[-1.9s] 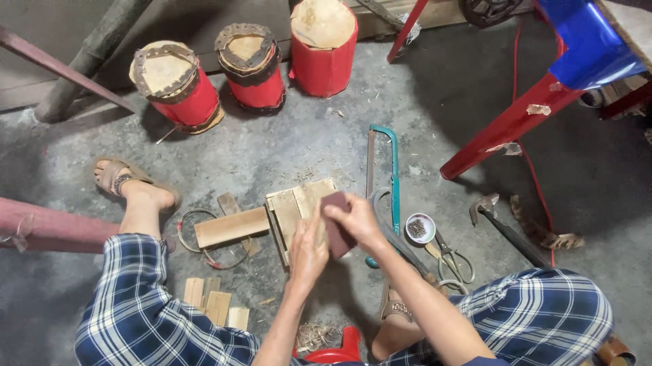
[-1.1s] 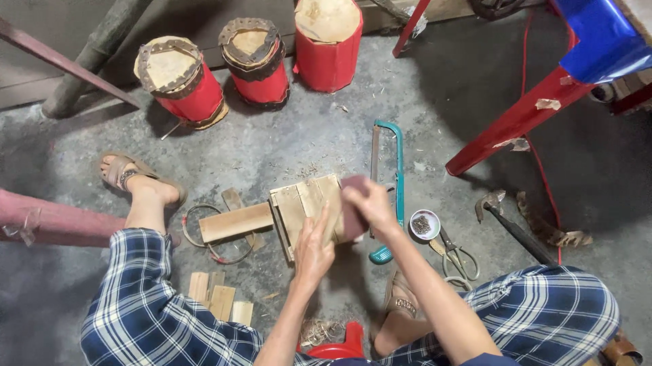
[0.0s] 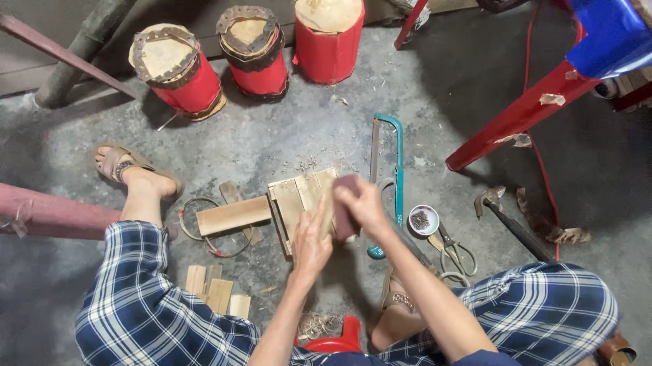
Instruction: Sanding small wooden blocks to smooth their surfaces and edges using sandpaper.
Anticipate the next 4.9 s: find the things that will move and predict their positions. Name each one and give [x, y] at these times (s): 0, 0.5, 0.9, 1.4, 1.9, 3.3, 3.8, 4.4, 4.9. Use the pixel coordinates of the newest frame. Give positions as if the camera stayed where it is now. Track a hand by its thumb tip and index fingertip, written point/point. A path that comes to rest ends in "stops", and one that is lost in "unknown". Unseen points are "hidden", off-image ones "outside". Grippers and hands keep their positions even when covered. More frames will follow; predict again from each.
folded maroon sandpaper: [346, 207] [356, 198] [342, 211] [356, 201] [368, 204] [366, 194] [339, 212] [353, 202] [342, 208]
flat pale wooden block: [326, 211] [332, 210] [324, 219] [335, 223] [315, 212] [336, 214] [330, 214] stops
left hand: [325, 236]/[325, 199] [328, 237]/[328, 200] [319, 234]/[320, 197] [337, 247]/[339, 206] [320, 208]/[314, 196] [325, 211]/[348, 216] [325, 215]/[336, 218] [327, 210]/[340, 218] [322, 209]/[334, 216]
right hand: [332, 189]/[338, 186] [343, 180]/[347, 180] [321, 198]/[331, 195] [340, 188]/[346, 183] [353, 190]/[353, 183] [359, 176]/[360, 175] [327, 208]/[337, 199] [341, 193]/[352, 189] [327, 202]/[334, 200]

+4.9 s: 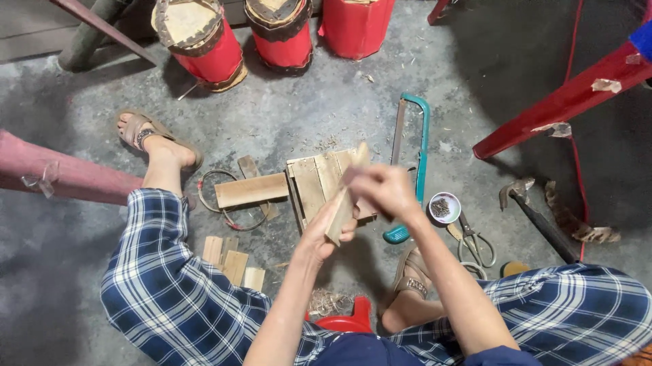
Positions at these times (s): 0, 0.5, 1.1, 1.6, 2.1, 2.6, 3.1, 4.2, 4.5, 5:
folded maroon sandpaper: [363, 189] [350, 222] [358, 194] [353, 196] [348, 211] [365, 190] [342, 219] [352, 196] [352, 195] [341, 216]
left hand: [342, 190]/[353, 197] [343, 192]/[354, 197] [343, 192]/[351, 193] [340, 192]/[348, 198] [343, 205]/[342, 199] [339, 193]/[352, 200] [329, 201]/[339, 202] [337, 195]/[352, 197] [340, 196]/[352, 199] [332, 199]/[341, 202]
right hand: [348, 183]/[355, 181] [335, 225]/[344, 222] [345, 192]/[347, 189] [344, 192]/[349, 192] [334, 209]/[336, 204] [352, 183]/[360, 183] [329, 218]/[333, 214] [336, 192]/[341, 191] [340, 191]/[343, 188] [331, 210]/[337, 209]

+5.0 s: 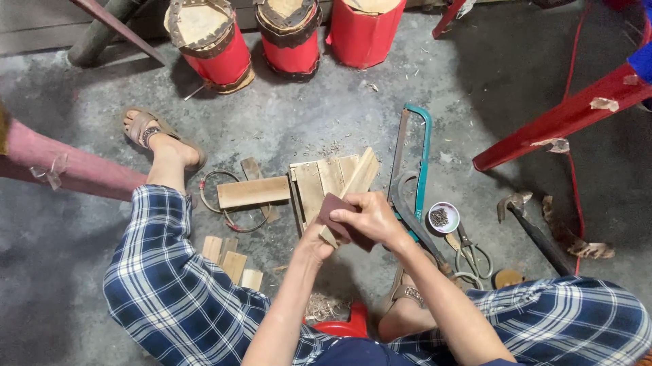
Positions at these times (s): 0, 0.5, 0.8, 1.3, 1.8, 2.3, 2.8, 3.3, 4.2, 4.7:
folded maroon sandpaper: [343, 221] [396, 177] [404, 179] [374, 196] [366, 206] [382, 188] [380, 187] [377, 188] [355, 210] [425, 179]
flat pale wooden block: [348, 197] [351, 203] [340, 194] [345, 199] [340, 199] [347, 206] [345, 206] [343, 205] [336, 195] [326, 186]
left hand: [334, 204]/[343, 207] [345, 203]/[358, 200] [337, 204]/[335, 189] [340, 199]/[332, 174] [334, 196]/[327, 169] [342, 204]/[336, 174] [352, 213]/[339, 173] [348, 210]/[335, 173] [344, 195]/[320, 165] [336, 194]/[303, 165]
right hand: [334, 215]/[340, 213] [390, 159]/[394, 170] [400, 159]/[398, 162] [360, 187]/[357, 182] [354, 209]/[351, 203] [371, 181]/[371, 180] [368, 178]/[368, 154] [365, 179]/[371, 145] [344, 212]/[347, 216] [427, 156]/[425, 162]

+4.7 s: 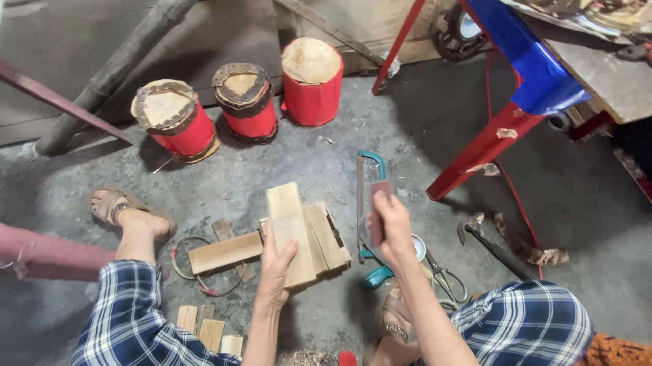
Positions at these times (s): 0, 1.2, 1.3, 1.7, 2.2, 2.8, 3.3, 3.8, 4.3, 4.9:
folded maroon sandpaper: [379, 213] [322, 256] [326, 244] [326, 248] [333, 236] [320, 251] [331, 238] [336, 231] [345, 226] [352, 226]
flat pale wooden block: [290, 234] [295, 232] [303, 238] [307, 239] [310, 247] [303, 242] [308, 246] [313, 249] [316, 254] [323, 256]
left hand: [298, 240]/[267, 218] [299, 237]/[273, 216] [305, 243]/[284, 219] [307, 243]/[288, 219] [312, 252]/[301, 224] [306, 245]/[291, 221] [312, 252]/[293, 223] [315, 256]/[298, 227] [317, 266]/[305, 236] [320, 249]/[339, 238]
right hand: [376, 194]/[376, 199] [311, 259]/[316, 256] [309, 243]/[312, 240] [311, 251]/[314, 246] [323, 231]/[321, 231] [307, 252]/[301, 243] [312, 235]/[317, 236] [322, 224]/[326, 226] [336, 213]/[342, 218] [343, 218]/[344, 216]

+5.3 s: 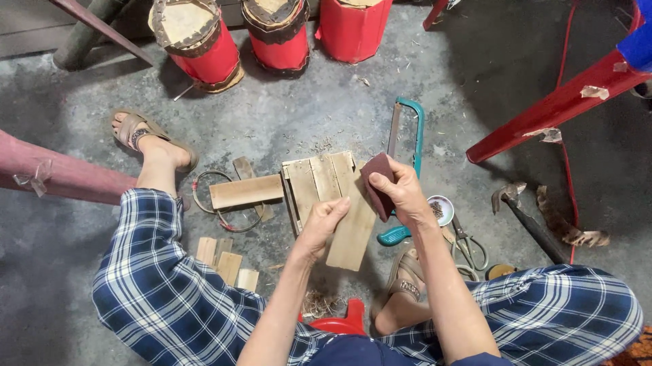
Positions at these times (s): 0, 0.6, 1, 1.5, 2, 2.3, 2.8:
folded maroon sandpaper: [378, 185] [434, 158] [372, 185] [359, 179] [345, 183] [342, 191] [333, 199]
flat pale wooden block: [354, 222] [344, 193] [345, 197] [337, 199] [329, 198] stops
left hand: [350, 201]/[359, 201] [324, 186]/[361, 194] [332, 192]/[359, 200] [328, 195]/[353, 204] [321, 193]/[340, 205] [319, 193]/[340, 202] [313, 197]/[330, 209]
right hand: [367, 174]/[370, 171] [444, 140]/[439, 143] [360, 175]/[367, 156] [340, 196]/[350, 162] [344, 199]/[339, 173] [337, 207]/[327, 186] [334, 215]/[320, 197]

